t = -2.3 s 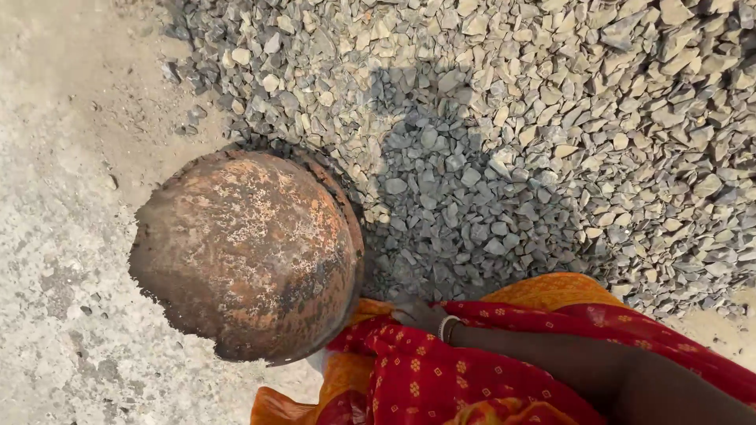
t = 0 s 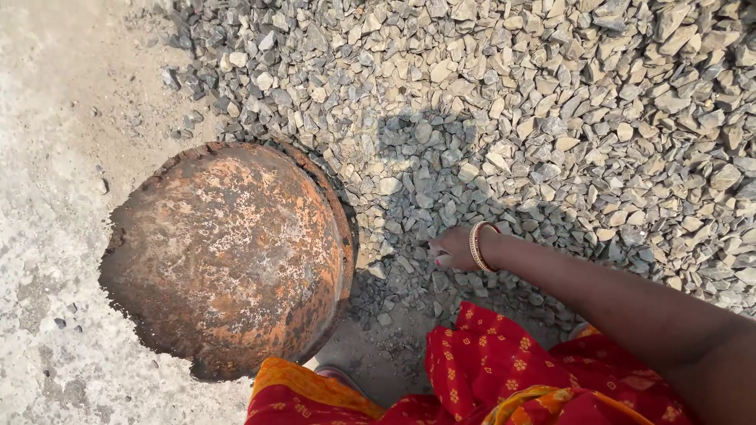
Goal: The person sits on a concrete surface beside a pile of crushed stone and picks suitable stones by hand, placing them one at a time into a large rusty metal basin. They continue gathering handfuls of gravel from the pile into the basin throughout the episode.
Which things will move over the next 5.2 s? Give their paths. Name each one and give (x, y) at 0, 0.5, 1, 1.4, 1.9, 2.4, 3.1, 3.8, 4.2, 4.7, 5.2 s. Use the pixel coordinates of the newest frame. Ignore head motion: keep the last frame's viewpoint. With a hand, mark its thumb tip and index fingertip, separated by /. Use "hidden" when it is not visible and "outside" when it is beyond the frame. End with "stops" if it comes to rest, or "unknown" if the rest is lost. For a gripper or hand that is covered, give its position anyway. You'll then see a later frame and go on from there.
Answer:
right hand: (437, 262)/(438, 248) (441, 249)/(440, 235) (470, 312)/(465, 273) (520, 314)/(509, 294) (525, 290)/(528, 255) (533, 274)/(531, 253) (514, 240)/(523, 222) (524, 245)/(515, 227) (531, 212)/(529, 212) (520, 250)/(503, 234) (503, 250)/(504, 239)

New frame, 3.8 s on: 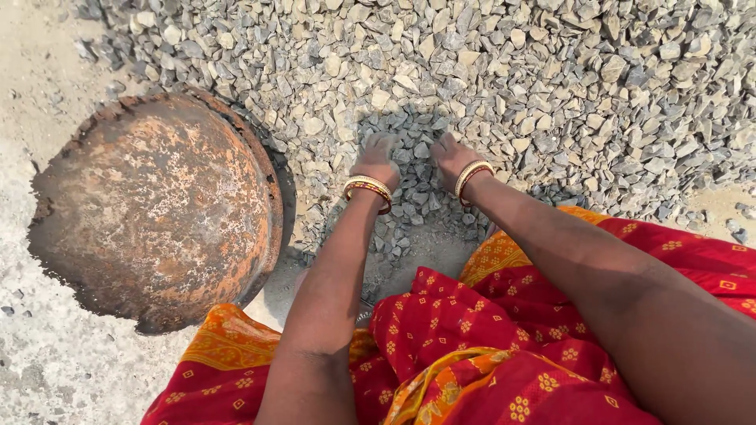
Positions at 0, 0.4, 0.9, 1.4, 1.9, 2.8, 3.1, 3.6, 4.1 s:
left hand: (389, 160)/(393, 139) (400, 170)/(402, 161) (343, 172)/(334, 158) (379, 194)/(382, 188) (331, 153)/(334, 151) (394, 207)/(392, 185) (389, 216)/(401, 202) (379, 232)/(396, 215) (318, 190)/(318, 179)
right hand: (449, 170)/(438, 154) (442, 130)/(442, 132) (444, 175)/(429, 162) (427, 175)/(431, 167) (437, 209)/(430, 195) (446, 210)/(433, 195) (431, 208)/(423, 200) (434, 210)/(429, 187) (334, 188)/(341, 181)

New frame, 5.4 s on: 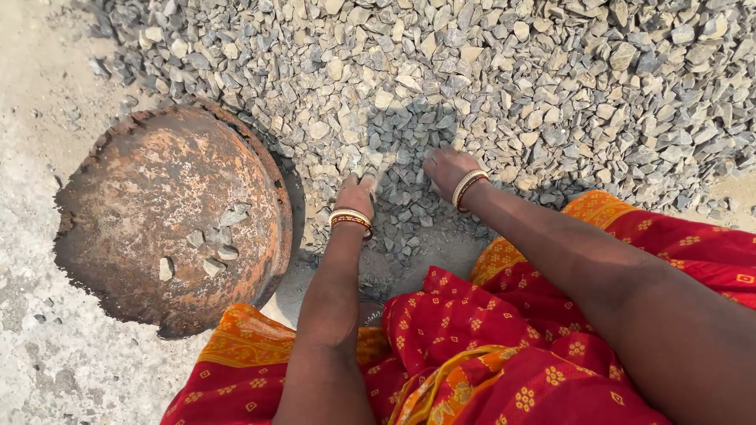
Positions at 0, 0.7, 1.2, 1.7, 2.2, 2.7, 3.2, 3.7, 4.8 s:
handful of grey stones: hidden hidden hidden (314, 187) (326, 174) (340, 159) (337, 129) (351, 143) (341, 170)
left hand: (363, 196)/(371, 180) (328, 191)/(318, 179) (344, 203)/(327, 191) (322, 184)/(316, 186) (339, 213)/(338, 201) (333, 145)/(335, 141) (352, 132)/(343, 125) (356, 138)/(342, 122) (341, 147)/(342, 147)
right hand: (440, 186)/(432, 168) (441, 198)/(431, 187) (436, 197)/(435, 178) (419, 187)/(418, 174) (432, 202)/(413, 197) (422, 147)/(413, 139) (454, 108)/(454, 78) (467, 86)/(464, 82) (466, 54)/(451, 46)

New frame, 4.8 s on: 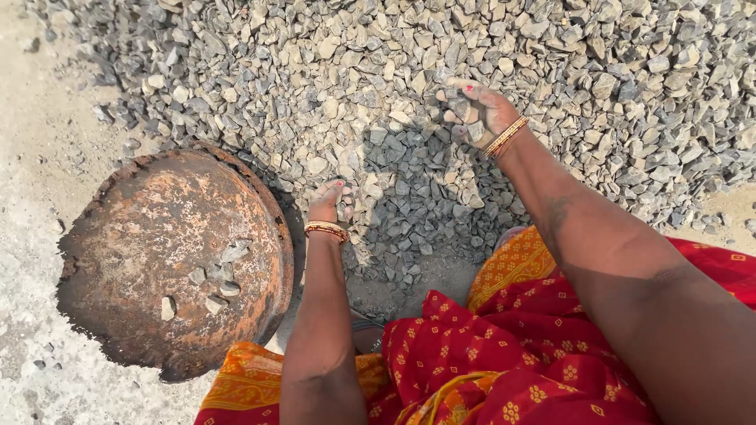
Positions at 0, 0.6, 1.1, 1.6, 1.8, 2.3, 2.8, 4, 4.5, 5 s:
handful of grey stones: (345, 203) (341, 194) (337, 183) (357, 187) (362, 188) (354, 170) (337, 180) (217, 275) stops
left hand: (343, 181)/(345, 181) (373, 206)/(377, 185) (330, 173)/(330, 154) (383, 200)/(390, 187) (372, 193)/(370, 183) (337, 164)/(342, 148) (331, 160)/(325, 159) (384, 144)/(382, 123) (336, 142)/(336, 143) (365, 146)/(369, 126)
right hand: (462, 91)/(448, 84) (434, 176)/(436, 160) (442, 172)/(438, 162) (465, 89)/(457, 97) (443, 108)/(439, 107) (423, 147)/(436, 125) (415, 133)/(423, 127) (416, 140)/(399, 112) (418, 132)/(412, 112) (415, 146)/(405, 120)

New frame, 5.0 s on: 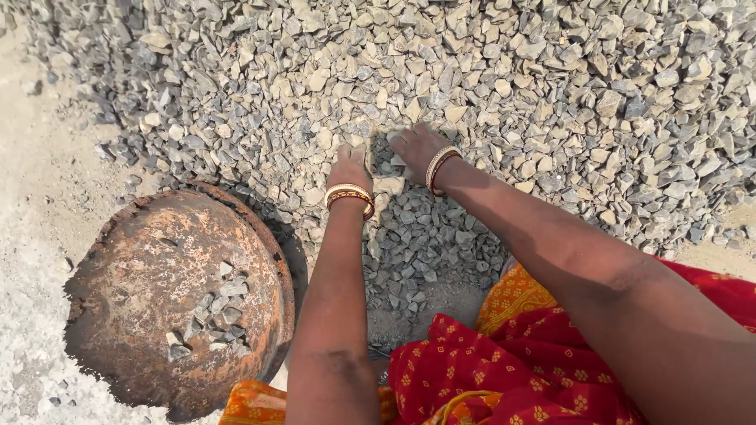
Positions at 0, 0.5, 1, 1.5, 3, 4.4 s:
handful of grey stones: (342, 187) (356, 182) (370, 184) (382, 186) hidden hidden
left hand: (357, 172)/(361, 151) (352, 157)/(354, 151) (391, 179)/(389, 165) (389, 186)/(381, 172) (366, 150)/(354, 135) (403, 164)/(407, 155)
right hand: (407, 171)/(396, 145) (469, 79)/(466, 84) (447, 119)/(451, 116) (433, 123)/(437, 118) (421, 163)/(426, 140) (456, 128)/(474, 112)

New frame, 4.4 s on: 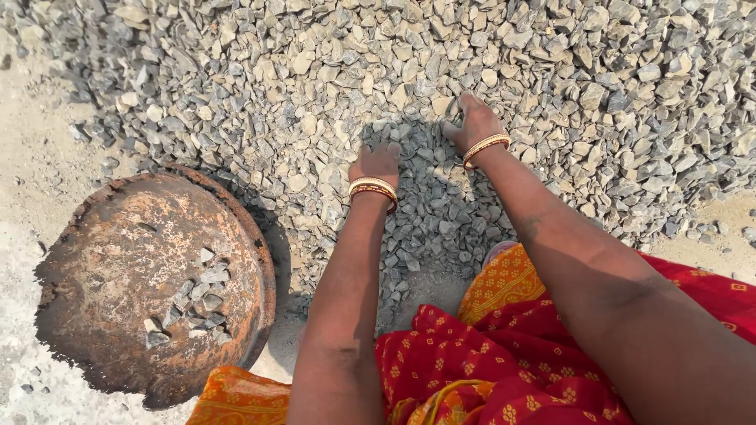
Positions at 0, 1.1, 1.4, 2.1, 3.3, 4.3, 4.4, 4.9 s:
handful of grey stones: hidden hidden hidden (306, 184) (326, 195) (344, 181) (336, 182) (293, 185)
left hand: (389, 161)/(393, 151) (323, 164)/(307, 151) (370, 174)/(365, 152) (296, 174)/(295, 168) (321, 176)/(323, 178) (344, 194)/(347, 175) (347, 197)/(352, 180) (282, 173)/(286, 166)
right hand: (443, 125)/(461, 109) (357, 150)/(370, 120) (400, 156)/(387, 130) (382, 146)/(391, 147) (376, 146)/(380, 146) (380, 184)/(390, 157) (383, 180)/(391, 155) (409, 102)/(386, 109)

